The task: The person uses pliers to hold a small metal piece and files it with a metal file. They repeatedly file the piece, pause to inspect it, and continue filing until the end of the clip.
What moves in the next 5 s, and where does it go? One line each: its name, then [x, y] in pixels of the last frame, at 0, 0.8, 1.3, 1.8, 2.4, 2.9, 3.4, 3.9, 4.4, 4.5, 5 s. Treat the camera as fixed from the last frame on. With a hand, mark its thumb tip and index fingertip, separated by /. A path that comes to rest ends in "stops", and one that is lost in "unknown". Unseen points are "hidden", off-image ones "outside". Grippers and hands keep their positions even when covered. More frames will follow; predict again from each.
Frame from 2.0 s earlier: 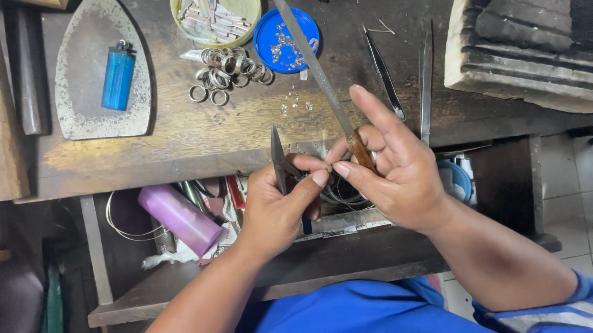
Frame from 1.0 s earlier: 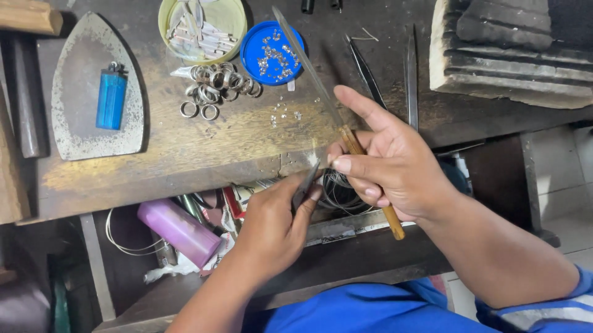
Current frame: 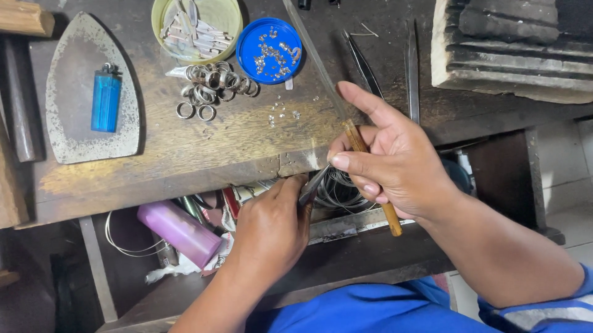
metal file with wooden handle: [337, 105] [338, 105] [337, 105] [337, 105] [338, 104] [339, 101] [337, 99] [337, 100] [338, 100] [344, 92] [363, 90]
tiny silver metal piece: [330, 163] [330, 163] [330, 163] [330, 164] [327, 160] [331, 163] [330, 163] [330, 165] [327, 159] [320, 165] [318, 171]
left hand: [305, 205]/[303, 176] [305, 202]/[301, 185] [306, 200]/[301, 189] [307, 202]/[302, 186] [317, 198]/[303, 212] [327, 199]/[307, 220] [326, 202]/[307, 221] [326, 202]/[310, 218] [323, 196]/[310, 214] [321, 197]/[301, 220] [319, 196]/[302, 219]
right hand: [336, 162]/[340, 87] [335, 163]/[340, 88] [336, 162]/[338, 88] [336, 164]/[338, 90] [340, 163]/[340, 86] [340, 169]/[347, 91] [339, 167]/[347, 92] [339, 167]/[347, 96] [342, 160]/[346, 92] [349, 147]/[354, 81] [386, 161]/[382, 105]

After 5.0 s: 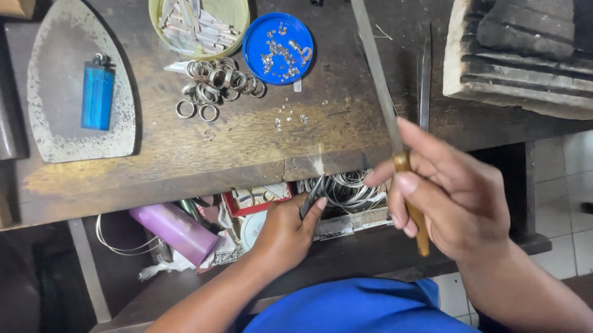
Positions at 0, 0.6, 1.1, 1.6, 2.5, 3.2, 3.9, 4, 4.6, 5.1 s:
metal file with wooden handle: [386, 106] [356, 222] [348, 210] [342, 199] [353, 217] [329, 177] [348, 204] [360, 217] [354, 215] [312, 167]
dark needle-nose pliers: [309, 201] [313, 203] [314, 201] [313, 203] [315, 202] [312, 201] [312, 200] [313, 201] [310, 201] [303, 226]
tiny silver metal piece: [323, 176] [325, 177] [327, 175] [327, 175] [330, 175] [327, 173] [327, 173] [328, 173] [325, 174] [335, 207]
left hand: [323, 202]/[306, 225] [327, 202]/[314, 227] [325, 201]/[319, 223] [324, 202]/[317, 222] [324, 202]/[317, 224] [322, 201]/[315, 221] [323, 201]/[318, 222] [324, 201]/[318, 223] [321, 201]/[320, 220] [316, 233]/[305, 241]
right hand: [404, 180]/[408, 126] [375, 250]/[360, 221] [366, 238]/[355, 208] [356, 226]/[345, 199] [368, 245]/[357, 213] [347, 206]/[336, 178] [364, 229]/[351, 201] [374, 243]/[364, 213] [369, 241]/[358, 210] [339, 217]/[330, 171]

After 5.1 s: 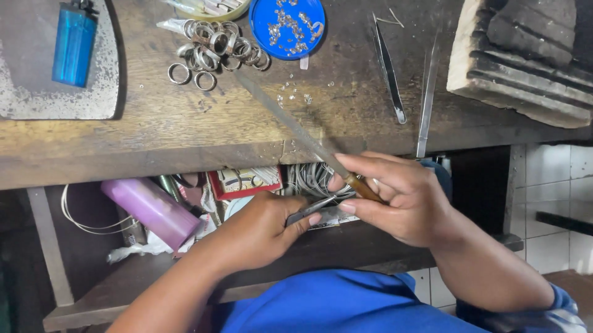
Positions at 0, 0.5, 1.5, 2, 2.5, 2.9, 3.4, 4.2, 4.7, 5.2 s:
metal file with wooden handle: [320, 151] [330, 154] [358, 173] [355, 191] [346, 184] [359, 200] [370, 206] [340, 165] [343, 172] [346, 176]
dark needle-nose pliers: [302, 213] [306, 222] [299, 186] stops
tiny silver metal piece: [337, 195] [341, 210] [325, 163] stops
left hand: [317, 221]/[303, 229] [323, 228]/[311, 230] [312, 187]/[295, 205] [311, 187]/[305, 197] [312, 189]/[306, 195] [311, 189]/[306, 196] [310, 188]/[303, 197] [307, 189]/[301, 197] [307, 189]/[299, 198] [308, 188]/[304, 193]
right hand: [344, 205]/[340, 156] [337, 210]/[339, 189] [383, 206]/[371, 173] [377, 214]/[361, 186] [367, 210]/[353, 181] [377, 222]/[364, 193] [390, 227]/[376, 198] [368, 189]/[352, 164] [369, 195]/[352, 169] [370, 196]/[353, 170]

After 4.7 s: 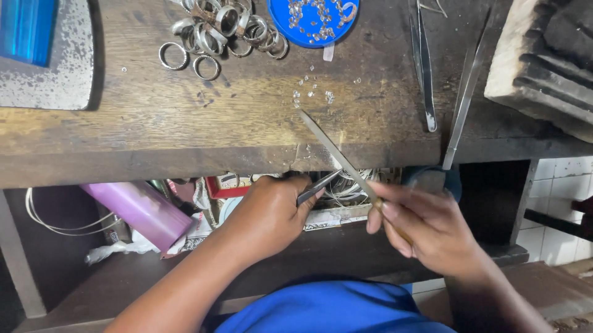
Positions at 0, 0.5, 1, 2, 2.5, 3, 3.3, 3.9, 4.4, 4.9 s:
metal file with wooden handle: [361, 183] [365, 188] [353, 170] [353, 162] [357, 145] [353, 141] [383, 139] [364, 193] [363, 189] [404, 206]
dark needle-nose pliers: [309, 192] [310, 191] [305, 191] [316, 232] [317, 233] [315, 227] [303, 193] [309, 191] stops
tiny silver metal piece: [341, 170] [341, 169] [335, 169] [361, 222] [360, 222] [356, 216] [333, 169] [338, 167] stops
left hand: [315, 195]/[305, 203] [317, 194]/[311, 197] [318, 194]/[307, 203] [337, 242]/[312, 247] [338, 245]/[316, 246] [334, 237]/[312, 242] [318, 197]/[293, 217] [325, 194]/[306, 216] [320, 186]/[305, 215] [322, 193]/[304, 212]
right hand: [389, 211]/[374, 182] [390, 211]/[375, 183] [382, 208]/[369, 174] [362, 223]/[389, 174] [360, 227]/[386, 166] [359, 221]/[383, 161] [401, 202]/[405, 152] [387, 224]/[375, 193] [386, 212]/[368, 188] [427, 234]/[416, 202]

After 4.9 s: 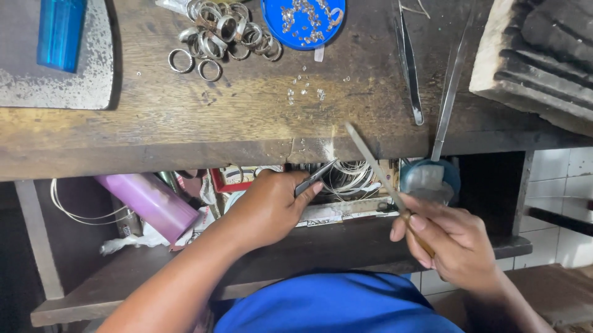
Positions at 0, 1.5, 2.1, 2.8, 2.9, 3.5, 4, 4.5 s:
metal file with wooden handle: [394, 196] [376, 140] [350, 164] [357, 156] [355, 155] [383, 196] [365, 188] [362, 156]
dark needle-nose pliers: [307, 183] [306, 192] [316, 230] [317, 229] [316, 228] [305, 187] stops
tiny silver metal piece: [336, 160] [337, 172] [357, 224] [356, 222] [355, 221] [334, 166] stops
left hand: [318, 185]/[303, 204] [320, 196]/[299, 213] [331, 239]/[304, 243] [333, 240]/[311, 241] [333, 238]/[311, 239] [315, 189]/[298, 203] stops
right hand: [416, 223]/[405, 192] [405, 184]/[392, 149] [359, 229]/[372, 177] [356, 222]/[378, 175] [353, 221]/[374, 171] [407, 225]/[394, 193] [389, 210]/[372, 183] [388, 185]/[372, 154]

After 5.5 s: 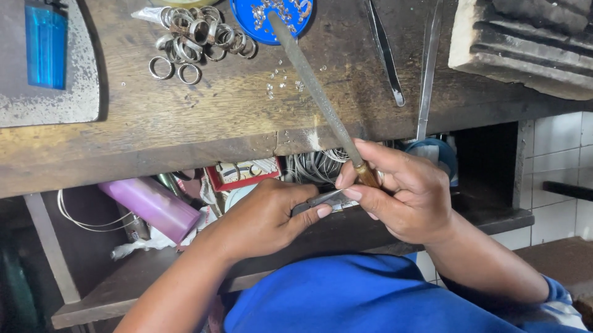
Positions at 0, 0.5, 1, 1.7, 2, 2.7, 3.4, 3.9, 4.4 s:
metal file with wooden handle: [335, 125] [340, 111] [337, 109] [336, 113] [336, 113] [364, 153] [352, 175] [346, 171] [357, 153]
dark needle-nose pliers: [309, 203] [308, 201] [308, 199] [309, 200] [309, 200] [294, 175] stops
tiny silver metal piece: [343, 191] [343, 187] [341, 185] [343, 184] [343, 184] [318, 152] stops
left hand: [328, 212]/[307, 216] [327, 211]/[305, 213] [326, 207]/[309, 209] [325, 206]/[305, 211] [325, 206]/[308, 209] [310, 176]/[284, 199] [313, 175]/[296, 198] [313, 175]/[296, 197] [312, 175]/[289, 198]
right hand: [352, 188]/[361, 140] [351, 186]/[361, 134] [349, 183]/[358, 133] [348, 187]/[360, 134] [348, 188]/[359, 135] [382, 191]/[375, 150] [376, 197]/[355, 172] [370, 194]/[352, 167] [382, 180]/[366, 151]

